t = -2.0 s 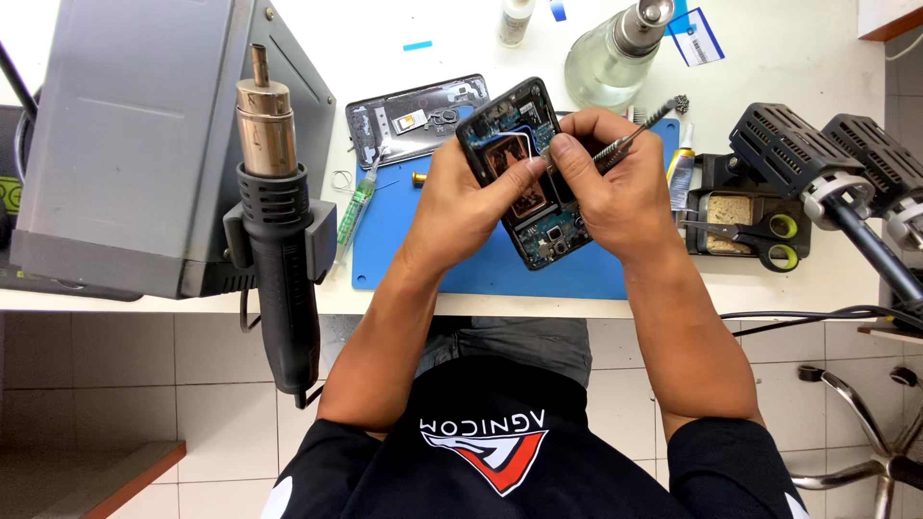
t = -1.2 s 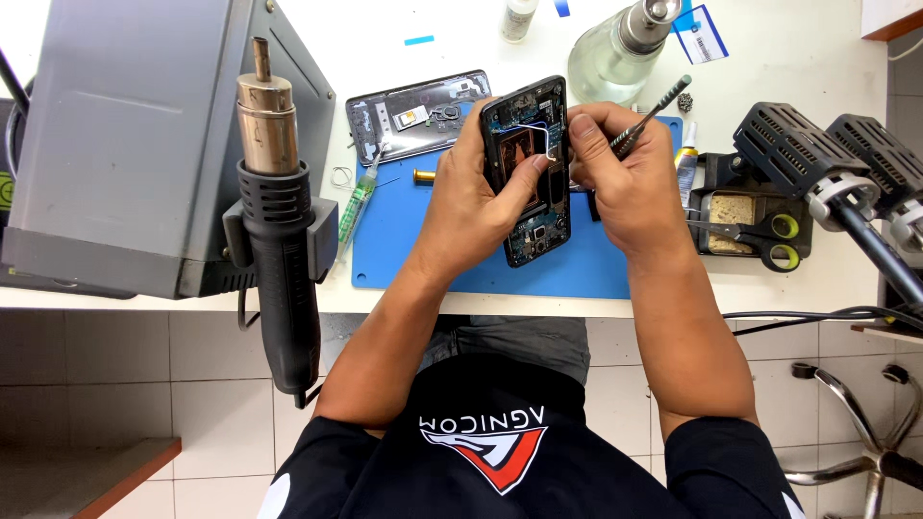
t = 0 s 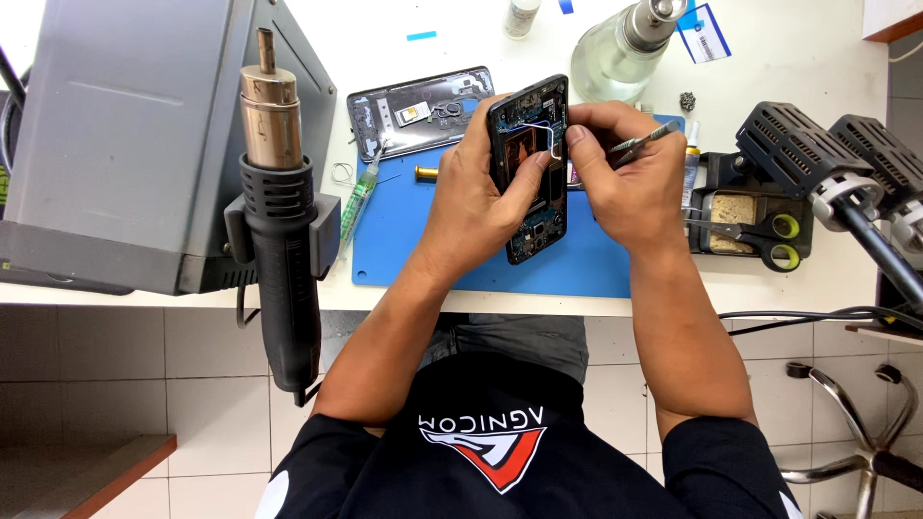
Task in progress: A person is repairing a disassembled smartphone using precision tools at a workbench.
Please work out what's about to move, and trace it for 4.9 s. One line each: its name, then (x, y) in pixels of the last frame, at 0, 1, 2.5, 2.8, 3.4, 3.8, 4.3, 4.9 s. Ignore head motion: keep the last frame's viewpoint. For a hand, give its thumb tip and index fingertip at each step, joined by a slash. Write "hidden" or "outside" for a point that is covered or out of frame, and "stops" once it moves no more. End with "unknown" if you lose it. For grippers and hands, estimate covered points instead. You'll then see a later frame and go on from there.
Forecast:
opened smartphone with exposed circuit board: (531, 170) (538, 170) (538, 170) (544, 174) (535, 170) (531, 170) (533, 170) (546, 191)
metal tweezers with green patterned handle: (630, 146) (626, 150) (636, 145) (663, 126) (662, 147) (645, 166) (660, 152) (636, 142)
left hand: (540, 155)/(529, 113) (547, 157)/(549, 111) (546, 161)/(545, 116) (553, 161)/(556, 110) (544, 153)/(541, 108) (541, 152)/(537, 108) (543, 153)/(538, 106) (524, 159)/(523, 76)
right hand: (574, 130)/(564, 118) (576, 132)/(569, 124) (578, 130)/(576, 129) (583, 133)/(584, 133) (571, 141)/(578, 127) (575, 133)/(575, 126) (583, 131)/(583, 119) (564, 152)/(554, 142)

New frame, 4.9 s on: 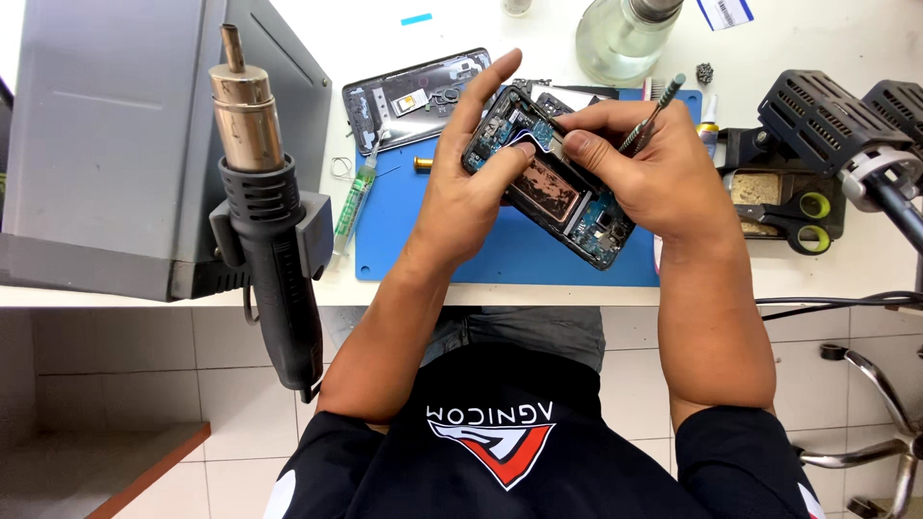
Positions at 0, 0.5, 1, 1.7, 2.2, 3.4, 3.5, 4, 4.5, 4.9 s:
opened smartphone with exposed circuit board: (549, 179) (556, 180) (579, 184) (577, 183) (574, 183) (547, 155) (544, 155) (534, 154) (525, 159) (533, 155)
metal tweezers with green patterned handle: (646, 123) (649, 122) (716, 110) (711, 108) (710, 115) (581, 185) (581, 182) (559, 189) (535, 198) (557, 192)
left hand: (523, 146)/(519, 58) (522, 130)/(522, 97) (523, 134)/(537, 117) (528, 132)/(537, 121) (530, 132)/(537, 119) (511, 121)/(520, 106) (509, 122)/(519, 105) (504, 122)/(516, 106) stops
right hand: (568, 137)/(558, 127) (577, 134)/(567, 127) (619, 149)/(610, 130) (618, 149)/(607, 120) (608, 154)/(602, 133) (542, 139)/(533, 123) (543, 137)/(532, 121) (534, 138)/(524, 123) (561, 137)/(514, 115) (564, 134)/(526, 110)

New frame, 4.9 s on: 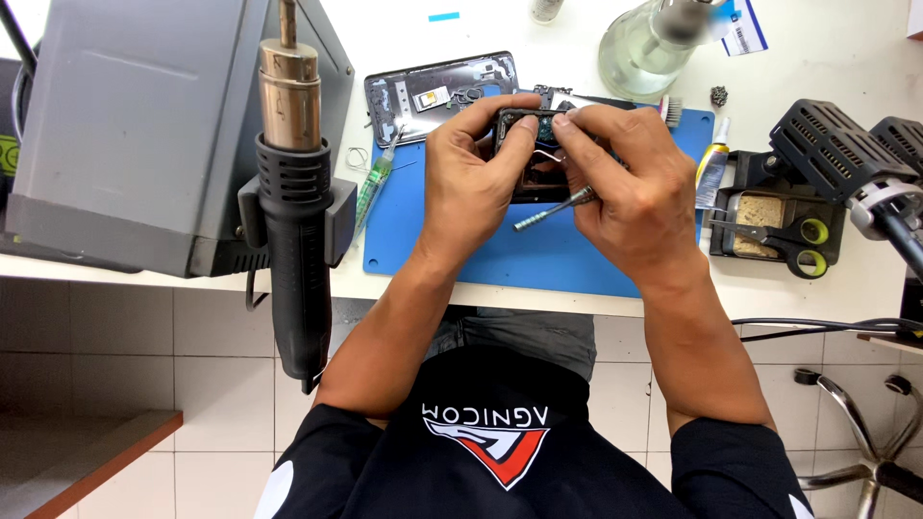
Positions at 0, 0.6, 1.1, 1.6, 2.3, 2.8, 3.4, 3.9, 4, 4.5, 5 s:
metal tweezers with green patterned handle: (580, 198) (608, 188) (606, 193) (589, 192) (595, 179) (570, 192) (580, 197) (610, 175) (610, 174) (606, 173) (579, 182)
right hand: (590, 141)/(558, 114) (584, 128)/(581, 117) (571, 134)/(572, 125) (561, 145)/(553, 129) (563, 134)/(556, 127) (556, 137)/(553, 127) (551, 149)/(549, 128) (556, 142)/(553, 129) (558, 140)/(556, 126) (554, 142)/(554, 129) (548, 144)/(542, 133)

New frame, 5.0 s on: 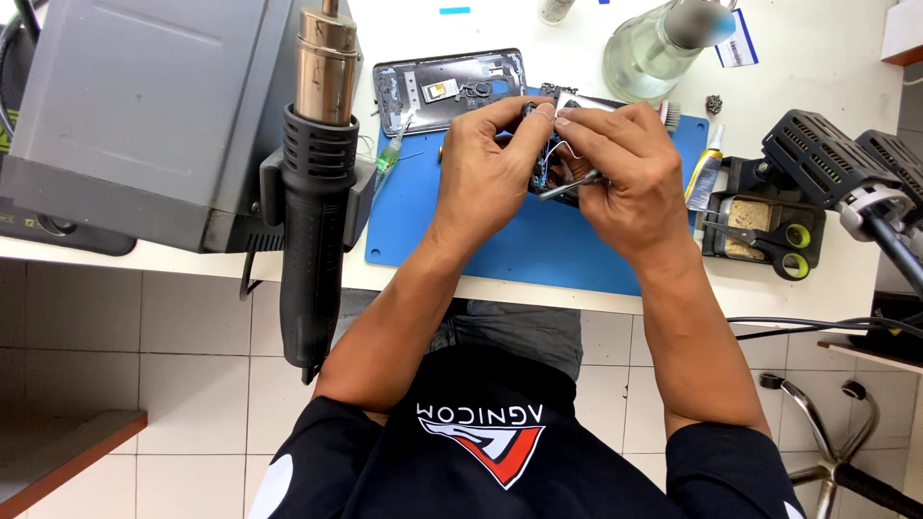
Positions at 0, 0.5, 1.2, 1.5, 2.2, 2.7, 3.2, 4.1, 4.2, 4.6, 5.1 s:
opened smartphone with exposed circuit board: (561, 159) (565, 153) (587, 139) (571, 167) (564, 161) (558, 165) (553, 176) (550, 182) (550, 180) (553, 170) (552, 164)
metal tweezers with green patterned handle: (590, 177) (600, 182) (688, 138) (672, 143) (670, 139) (655, 148) (649, 143) (650, 133) (650, 133) (664, 129) (663, 128)
left hand: (549, 107)/(559, 98) (550, 105)/(563, 96) (624, 168)/(614, 138) (599, 150)/(598, 150) (588, 149)/(582, 151) (586, 143)/(573, 154) (578, 148)/(557, 161) (573, 160)/(566, 158) (573, 159)/(567, 160) (573, 149)/(565, 156) (577, 141)/(570, 130)
right hand: (561, 139)/(556, 128) (568, 142)/(558, 124) (596, 132)/(598, 112) (594, 149)/(589, 136) (598, 135)/(580, 139) (590, 133)/(577, 141) (582, 132)/(569, 146) (580, 141)/(574, 149) (580, 138)/(576, 154) (588, 122)/(578, 144) (586, 127)/(583, 137)

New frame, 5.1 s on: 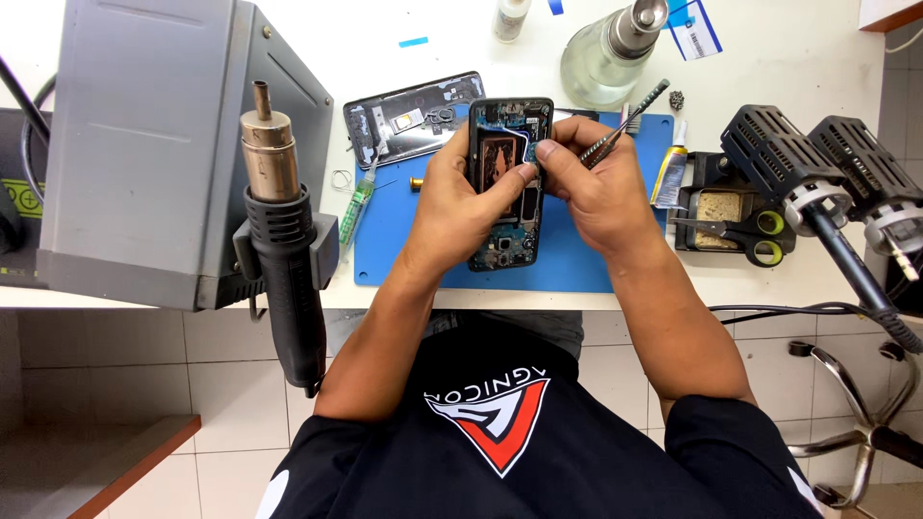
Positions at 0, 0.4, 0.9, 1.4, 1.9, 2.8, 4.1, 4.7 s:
opened smartphone with exposed circuit board: (508, 183) (504, 177) (497, 170) (499, 172) (505, 174) (504, 176) (463, 107) (460, 102)
metal tweezers with green patterned handle: (610, 138) (610, 143) (587, 181) (581, 184) (601, 167) (604, 159) (612, 151) (689, 161)
left hand: (524, 163)/(517, 153) (512, 155)/(513, 144) (498, 148)/(499, 137) (497, 155)/(500, 138) (509, 152)/(511, 140) (513, 153)/(506, 150) (487, 135)/(482, 118) (489, 136)/(484, 126)
right hand: (538, 144)/(538, 153) (542, 143)/(538, 146) (523, 160)/(530, 150) (529, 154)/(532, 150) (534, 151)/(559, 131) (532, 157)/(545, 125) (545, 147)/(553, 140) (673, 121)/(612, 109)

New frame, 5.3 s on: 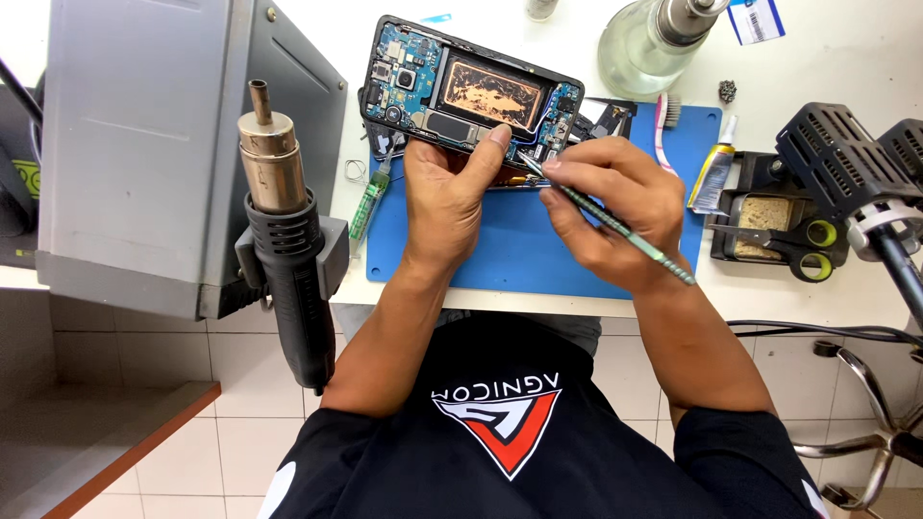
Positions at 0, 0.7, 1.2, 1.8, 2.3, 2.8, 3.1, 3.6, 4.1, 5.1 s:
metal tweezers with green patterned handle: (604, 218) (609, 201) (610, 201) (610, 202) (614, 200) (606, 208) (599, 211) (594, 213) (594, 212) (599, 208)
left hand: (506, 128)/(495, 115) (505, 131)/(500, 123) (504, 131)/(499, 122) (510, 133)/(505, 124) (519, 143)/(506, 117) stops
right hand: (546, 189)/(547, 169) (547, 176)/(551, 162) (548, 176)/(552, 162) (548, 176)/(554, 163) (553, 171)/(557, 161) (542, 173)/(546, 165) (540, 176)/(544, 166) (539, 179)/(540, 162) (537, 178)/(541, 161) (542, 170)/(544, 163)

